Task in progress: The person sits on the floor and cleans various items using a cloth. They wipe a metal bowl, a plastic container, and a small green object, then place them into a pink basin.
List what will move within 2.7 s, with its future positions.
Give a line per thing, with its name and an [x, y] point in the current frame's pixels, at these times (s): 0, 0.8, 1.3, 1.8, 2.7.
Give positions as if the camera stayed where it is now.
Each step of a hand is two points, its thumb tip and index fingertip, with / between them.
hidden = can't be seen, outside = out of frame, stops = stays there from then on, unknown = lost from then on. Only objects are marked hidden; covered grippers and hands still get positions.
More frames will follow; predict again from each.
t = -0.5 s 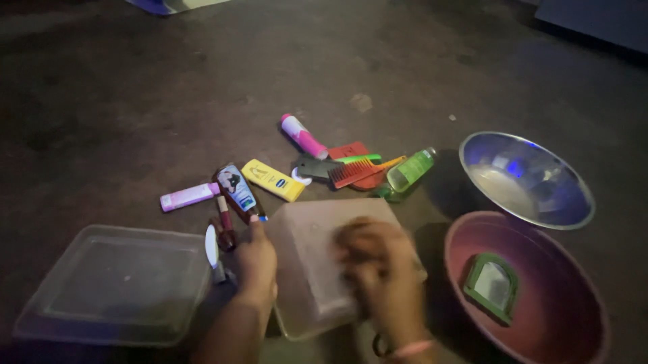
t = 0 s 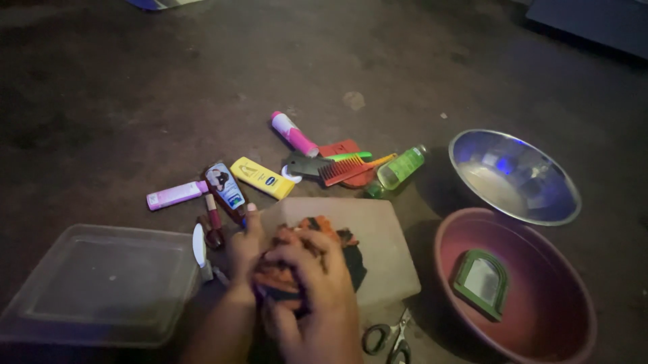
translucent plastic container: [344, 258] [344, 263] [336, 266] [328, 253] [352, 238]
orange and black cloth: [307, 258] [336, 217] [385, 254] [395, 255] [350, 265]
left hand: [252, 206]/[262, 240] [278, 197]/[292, 231] [261, 210]/[276, 232] [255, 217]/[270, 233] [276, 231]/[297, 245]
right hand: [297, 289]/[290, 250] [323, 219]/[331, 198] [374, 257]/[387, 236] [386, 266]/[398, 242] [328, 284]/[336, 270]

